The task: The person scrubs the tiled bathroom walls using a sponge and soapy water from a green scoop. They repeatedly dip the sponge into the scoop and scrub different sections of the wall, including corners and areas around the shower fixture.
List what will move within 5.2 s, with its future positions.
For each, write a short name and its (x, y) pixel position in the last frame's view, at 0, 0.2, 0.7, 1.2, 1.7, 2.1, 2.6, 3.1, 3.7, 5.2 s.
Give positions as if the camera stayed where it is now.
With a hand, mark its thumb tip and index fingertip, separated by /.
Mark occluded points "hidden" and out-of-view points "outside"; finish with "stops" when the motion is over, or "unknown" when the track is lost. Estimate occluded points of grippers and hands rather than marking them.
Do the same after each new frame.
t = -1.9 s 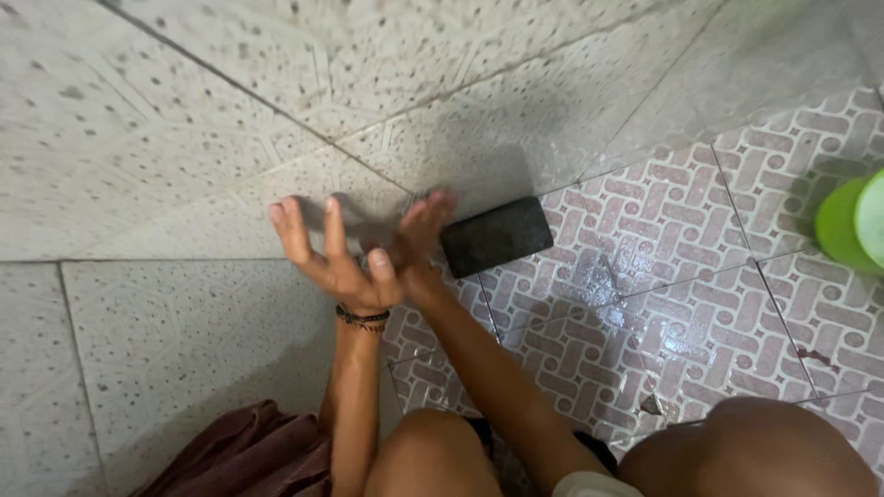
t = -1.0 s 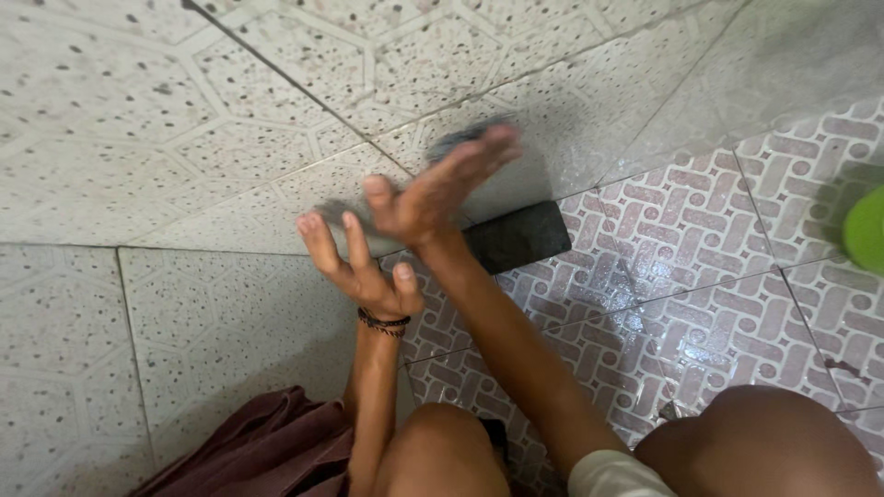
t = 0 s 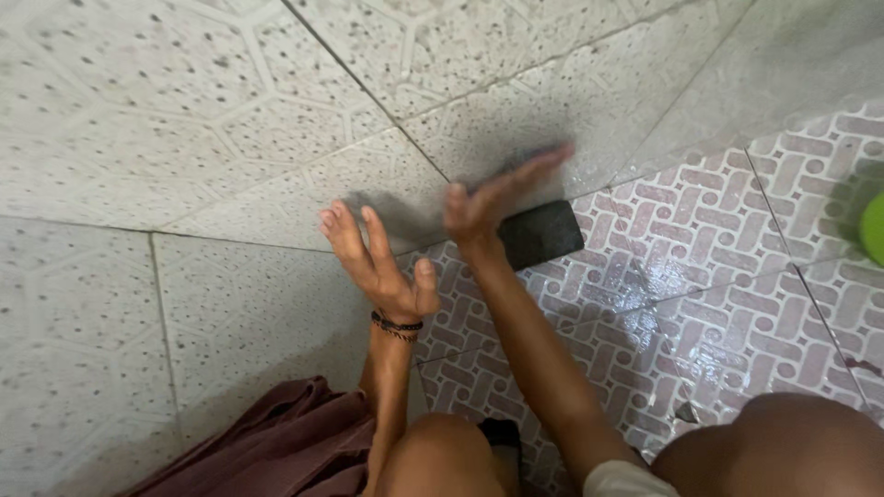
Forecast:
dark grey scrubbing sponge: (528, 160) (447, 146) (540, 144) (630, 156) (691, 130) (539, 199) (525, 201) (624, 164) (601, 159) (621, 4)
left hand: (422, 257)/(366, 210) (420, 259)/(367, 209) (429, 253)/(370, 198) (451, 270)/(402, 215) (515, 223)/(500, 164) (522, 221)/(499, 161) (528, 218)/(522, 161) (524, 215)/(522, 166) (517, 203)/(503, 152) (458, 177)/(378, 115)
right hand: (451, 187)/(537, 163) (395, 180)/(448, 159) (465, 187)/(535, 165) (597, 168)/(654, 163) (632, 152)/(696, 144) (538, 189)/(567, 192) (551, 194)/(577, 192) (650, 165)/(670, 174) (601, 152)/(624, 153) (527, 59)/outside

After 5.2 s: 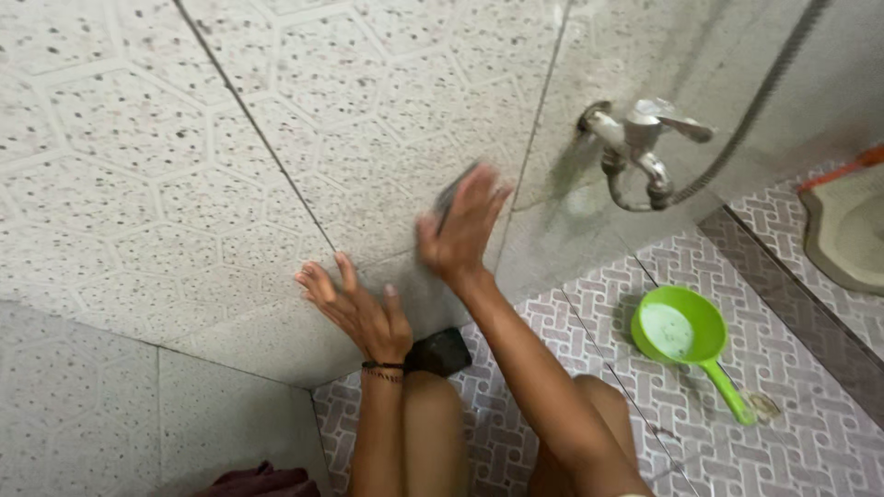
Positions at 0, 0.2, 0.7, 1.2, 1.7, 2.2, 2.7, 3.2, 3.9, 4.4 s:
dark grey scrubbing sponge: (454, 191) (391, 221) (681, 270) (709, 324) (677, 339) outside hidden hidden hidden hidden
left hand: (388, 284)/(337, 255) (408, 287)/(349, 256) (714, 326)/(716, 294) (701, 352)/(698, 341) (701, 343)/(687, 331) (807, 473)/(800, 467) outside unknown
right hand: (418, 218)/(458, 183) (416, 235)/(403, 214) (668, 288)/(685, 262) (699, 343)/(705, 335) (675, 336)/(674, 328) outside unknown

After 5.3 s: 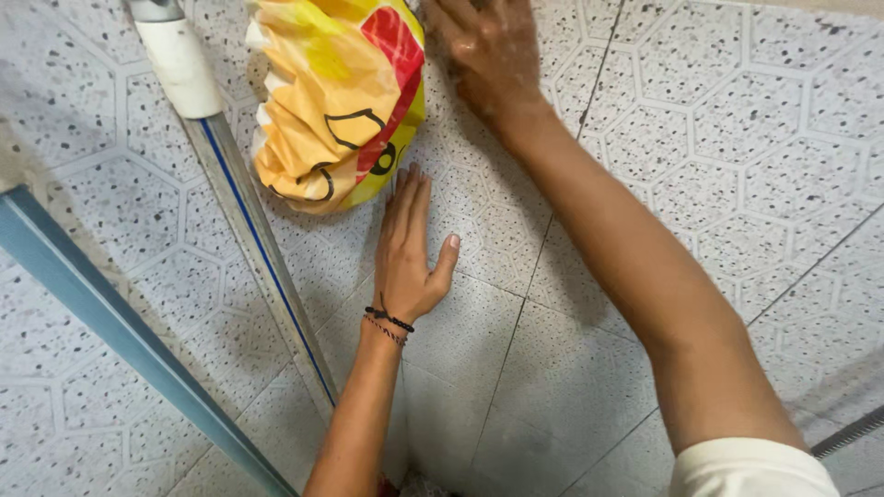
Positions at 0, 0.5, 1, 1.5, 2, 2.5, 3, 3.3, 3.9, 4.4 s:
left hand: (451, 234)/(422, 177) (444, 243)/(415, 186) (449, 237)/(418, 181) (443, 239)/(414, 185) (440, 238)/(410, 185) (436, 243)/(407, 190) (436, 239)/(410, 189) (435, 237)/(414, 190) (443, 234)/(420, 184) (432, 240)/(409, 191)
right hand: (452, 55)/(427, 19) (429, 69)/(409, 40) (451, 133)/(426, 115) (446, 166)/(425, 154) (451, 157)/(414, 147) (448, 145)/(422, 120) (431, 138)/(427, 106) (534, 8)/outside (452, 78)/outside (425, 52)/outside

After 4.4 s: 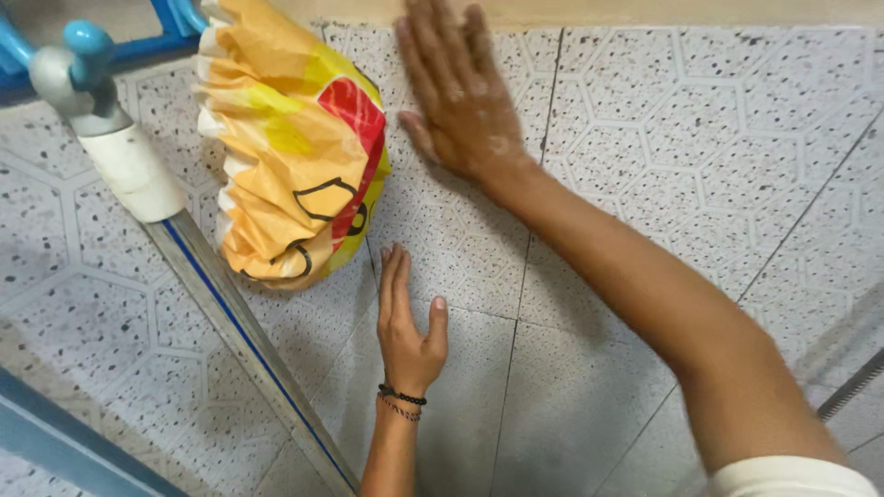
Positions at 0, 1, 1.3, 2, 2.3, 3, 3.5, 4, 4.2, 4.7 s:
left hand: (436, 297)/(402, 252) (393, 315)/(353, 279) (405, 329)/(369, 293) (394, 336)/(357, 300) (398, 338)/(362, 302) (398, 343)/(365, 310) (401, 348)/(369, 316) (406, 353)/(373, 320) (412, 353)/(380, 319) (431, 351)/(403, 320)
right hand: (395, 118)/(402, 29) (416, 205)/(404, 151) (373, 204)/(366, 154) (374, 264)/(357, 229) (444, 290)/(424, 255) (442, 257)/(428, 226) (425, 284)/(411, 252) (425, 317)/(408, 273) (443, 247)/(456, 198) (459, 281)/(459, 242)

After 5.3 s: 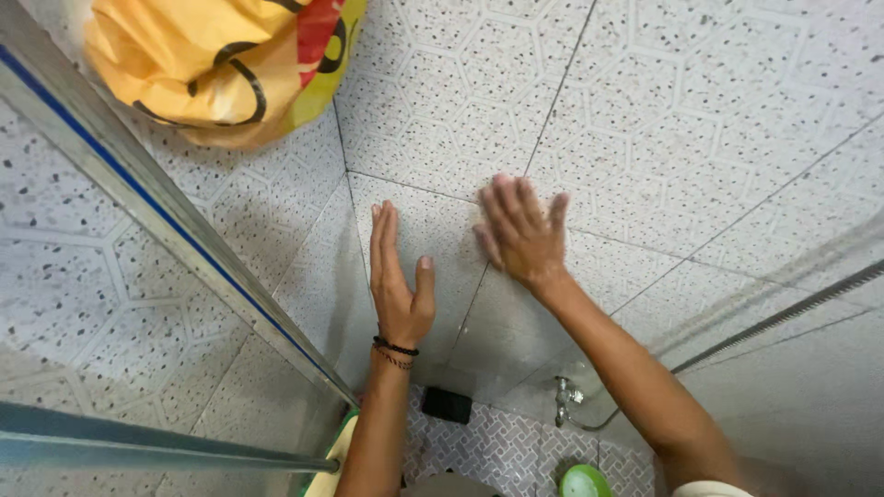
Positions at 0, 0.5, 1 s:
left hand: (424, 254)/(388, 209) (409, 269)/(378, 229) (406, 277)/(374, 238)
right hand: (469, 222)/(482, 183) (415, 240)/(389, 212) (398, 180)/(381, 160)

